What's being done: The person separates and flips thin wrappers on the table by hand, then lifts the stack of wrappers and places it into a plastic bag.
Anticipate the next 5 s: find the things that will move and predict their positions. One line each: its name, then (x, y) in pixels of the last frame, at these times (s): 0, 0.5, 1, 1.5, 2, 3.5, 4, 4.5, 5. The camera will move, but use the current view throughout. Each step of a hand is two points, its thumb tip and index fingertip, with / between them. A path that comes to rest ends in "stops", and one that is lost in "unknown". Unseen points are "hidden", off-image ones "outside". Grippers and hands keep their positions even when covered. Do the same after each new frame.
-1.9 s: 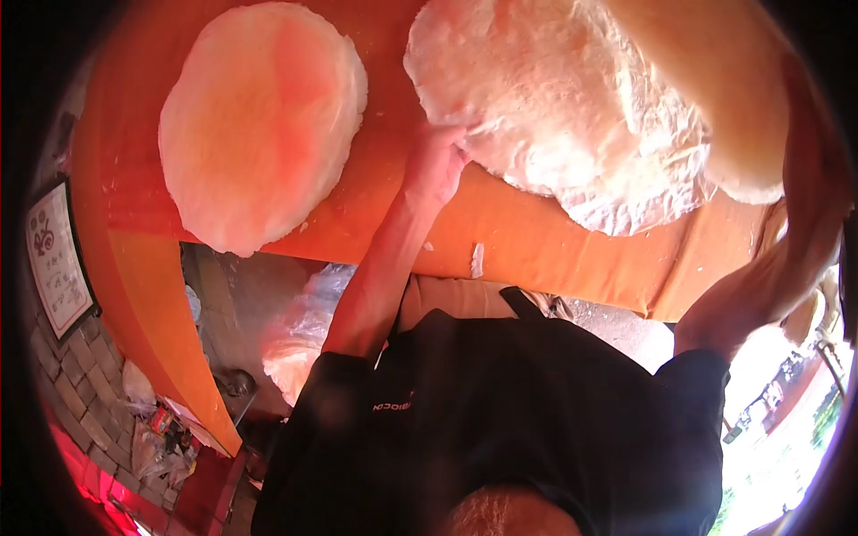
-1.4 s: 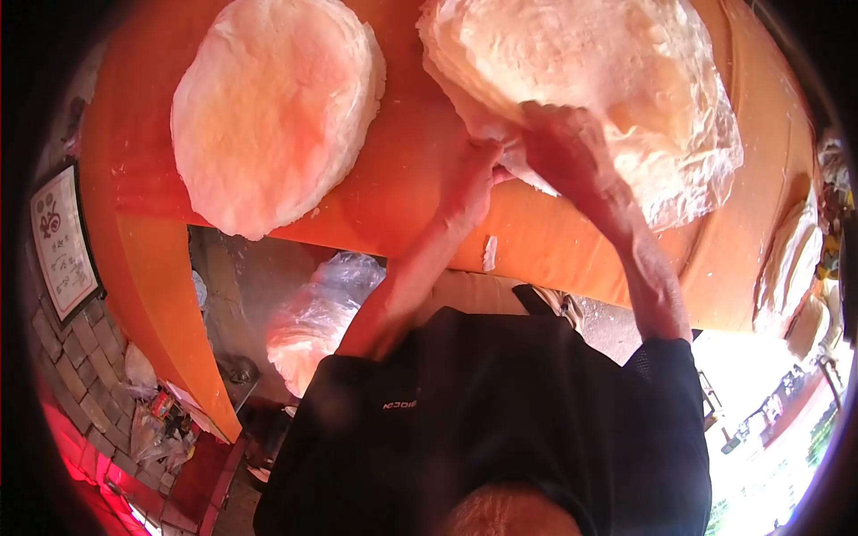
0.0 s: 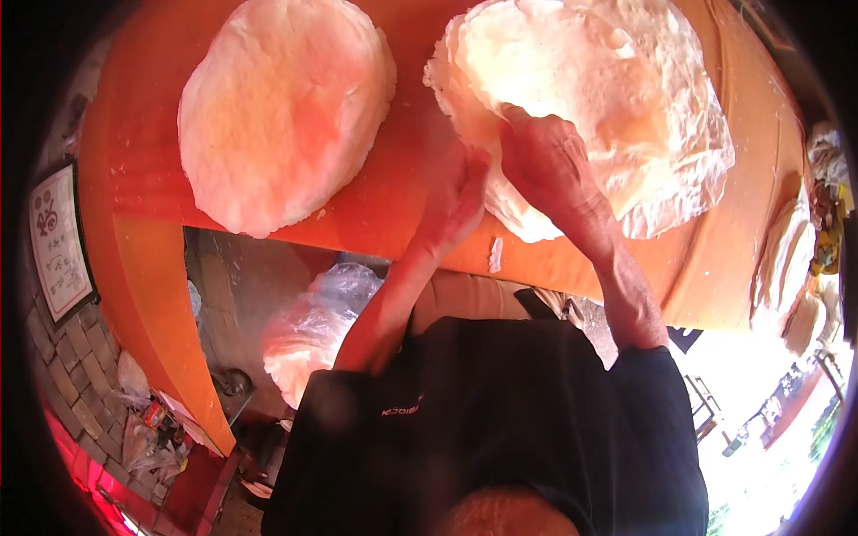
small bunch of thin wrappers: (556, 94) (579, 107) (545, 116) (540, 112) (325, 85) (290, 108) (309, 86) hidden hidden
batch of thin wrinkled wrappers: (677, 154) (677, 154) (677, 154) (677, 154) (677, 154) (677, 154) (614, 108) (682, 129) (683, 136)
left hand: (485, 156)/(486, 142) (528, 155)/(531, 132) (432, 124)/(434, 114) (444, 144)/(437, 134) (180, 140)/(180, 121) (256, 86)/(243, 58) (322, 84)/(309, 51) (555, 164)/(547, 149) (566, 102)/(557, 97)
right hand: (505, 135)/(519, 132) (593, 164)/(597, 160) (644, 129)/(632, 126) (639, 123)/(632, 115) outside (372, 60)/(400, 25) (618, 143)/(614, 120) (711, 109)/(708, 102) (626, 151)/(636, 136)

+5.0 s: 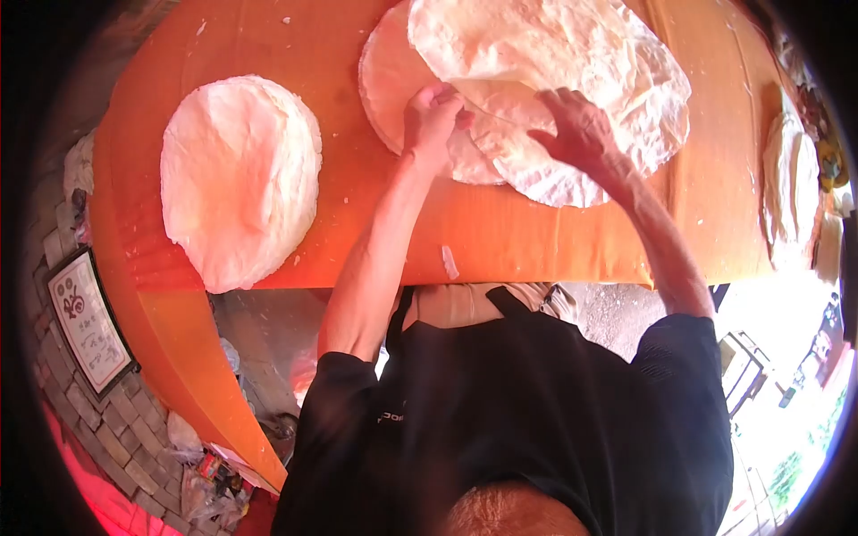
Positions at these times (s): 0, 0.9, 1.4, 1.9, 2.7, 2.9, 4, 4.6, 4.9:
batch of thin wrinkled wrappers: (536, 80) outside (526, 41) (511, 84) (518, 107) (509, 109) (517, 102) (540, 94) (536, 82)
left hand: (462, 96)/(457, 94) (466, 80)/(473, 82) (431, 148)/(440, 146) (440, 160)/(448, 151) (447, 145)/(467, 144) (489, 173)/(495, 175) (498, 155)/(505, 151) (571, 161)/(574, 161) (569, 138)/(572, 136)
right hand: (541, 121)/(544, 101) (589, 61)/(590, 55) unknown

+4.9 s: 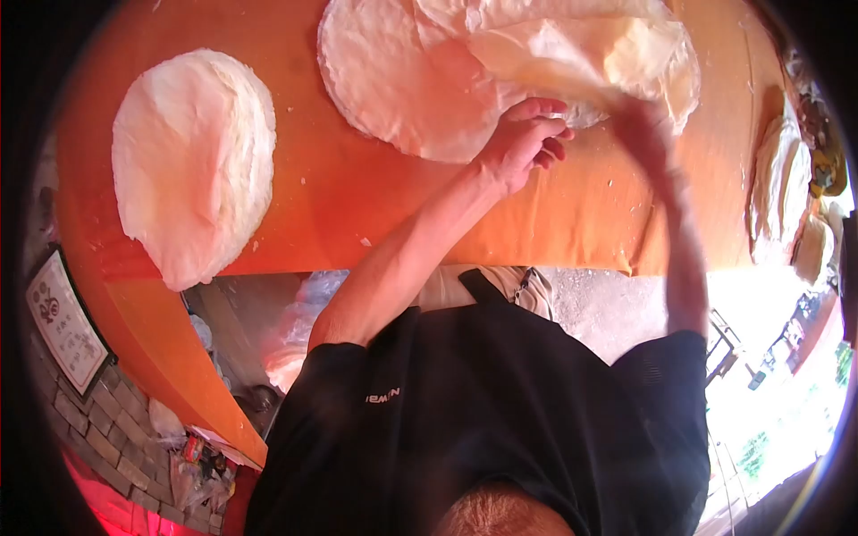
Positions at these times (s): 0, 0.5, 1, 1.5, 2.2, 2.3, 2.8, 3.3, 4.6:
batch of thin wrinkled wrappers: (536, 60) (513, 42) (500, 29) (481, 20) (487, 20) (482, 17) (470, 24) (488, 27) (493, 37)
left hand: (560, 121)/(564, 117) (449, 56)/(449, 50) (449, 31)/(446, 27) (451, 17)/(444, 21) (451, 5)/(455, 9) outside/(457, 6) (427, 39)/(430, 40) (453, 23)/(450, 25) (473, 91)/(475, 96)
right hand: (620, 109)/(605, 93) (599, 3)/outside outside unknown

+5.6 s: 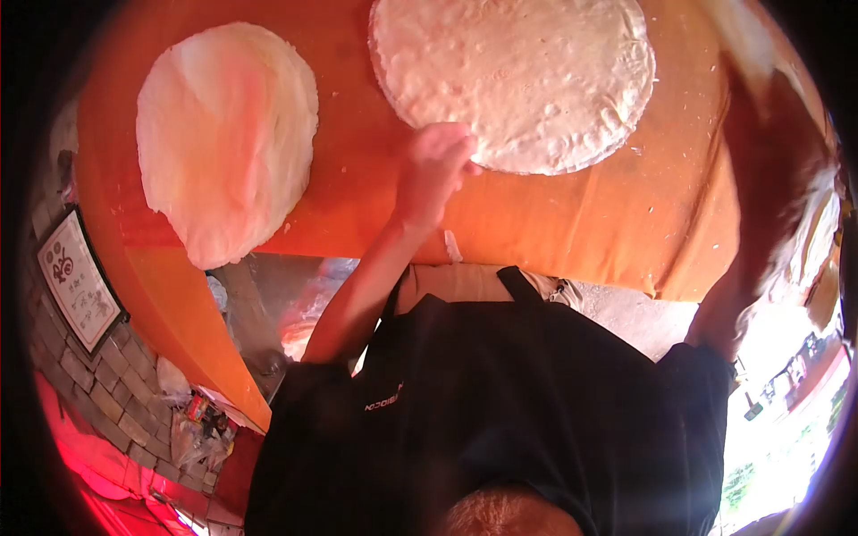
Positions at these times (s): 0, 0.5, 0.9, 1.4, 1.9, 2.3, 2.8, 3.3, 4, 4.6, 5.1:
batch of thin wrinkled wrappers: (516, 67) (521, 70) (514, 69) (516, 61) (523, 61) (538, 104) (498, 112) (499, 108) (511, 128) (479, 127) (467, 134)
left hand: (470, 138)/(466, 131) (429, 133)/(436, 140) (406, 117)/(422, 113) (406, 90)/(429, 70) (472, 105)/(480, 88) (438, 166)/(442, 150) (362, 173)/(416, 140) (437, 154)/(434, 124) (400, 184)/(401, 168) (464, 238)/(476, 241) (475, 245)/(471, 255)
right hand: (733, 69)/(744, 61) (541, 122)/(547, 123) (515, 112)/(524, 113) (501, 105)/(519, 102) (495, 115)/(513, 101) unknown

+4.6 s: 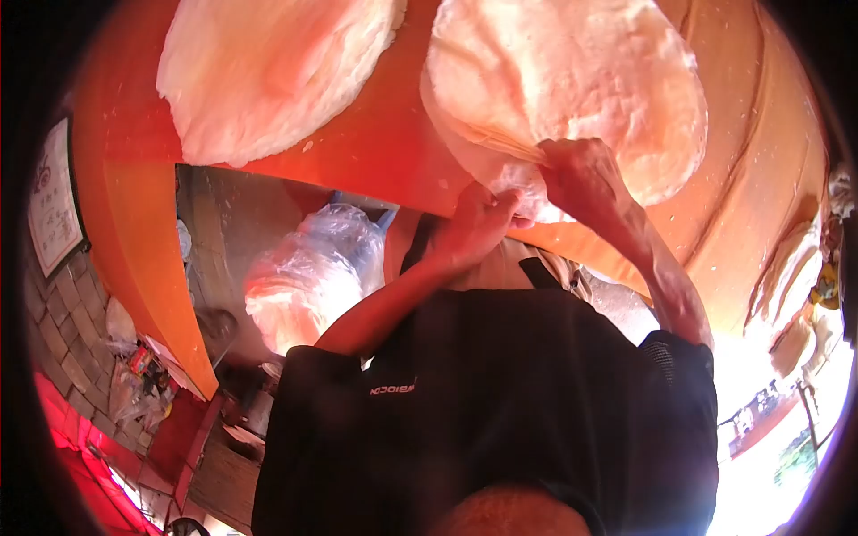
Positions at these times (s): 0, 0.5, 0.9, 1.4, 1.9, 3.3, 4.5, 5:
thick stack of round wrappers: (275, 54) (275, 54) (275, 54) (275, 54) (275, 54) (275, 54) (266, 61) (255, 42)
batch of thin wrinkled wrappers: (566, 91) (561, 91) (565, 95) (604, 172) (551, 94) (252, 55) hidden hidden
left hand: (516, 194)/(523, 203) (528, 204)/(519, 214) (549, 210)/(540, 215) (438, 98)/(461, 78) (454, 94)/(439, 74) (171, 118)/(175, 107) (160, 126)/(179, 94) (193, 108)/(188, 98)
right hand: (553, 161)/(555, 161) (544, 179)/(550, 174) (511, 191)/(537, 171) (720, 147)/(708, 129) (651, 100)/(661, 88) outside (364, 8)/outside (298, 33)/outside

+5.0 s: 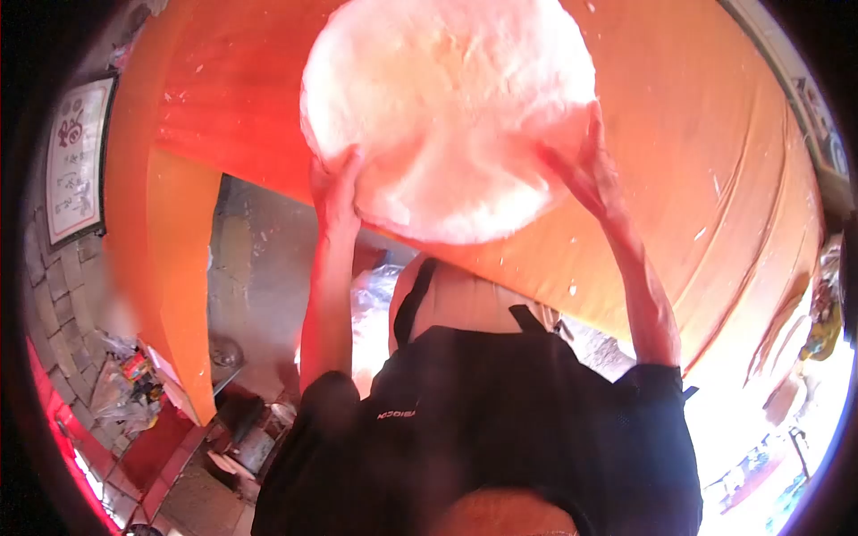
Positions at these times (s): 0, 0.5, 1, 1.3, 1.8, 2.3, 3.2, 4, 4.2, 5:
thick stack of round wrappers: (448, 110) (434, 105) (423, 108) (429, 109) (445, 125) (481, 122) (465, 143) (503, 228) (497, 221) (359, 377)
left hand: (360, 150)/(344, 132) (360, 152)/(335, 136) (353, 142)/(326, 130) (366, 159)/(345, 153) (348, 163)/(319, 150) (363, 154)/(342, 147) (362, 152)/(358, 148) (398, 250)/(399, 238) (396, 258)/(410, 245) (349, 430)/(348, 417)
right hand: (541, 148)/(593, 98) outside outside (420, 1)/outside (431, 23)/(438, 15) (538, 33)/(542, 40) (546, 44)/(521, 40) (607, 206)/(594, 192) (609, 203)/(593, 190) (335, 343)/(332, 317)

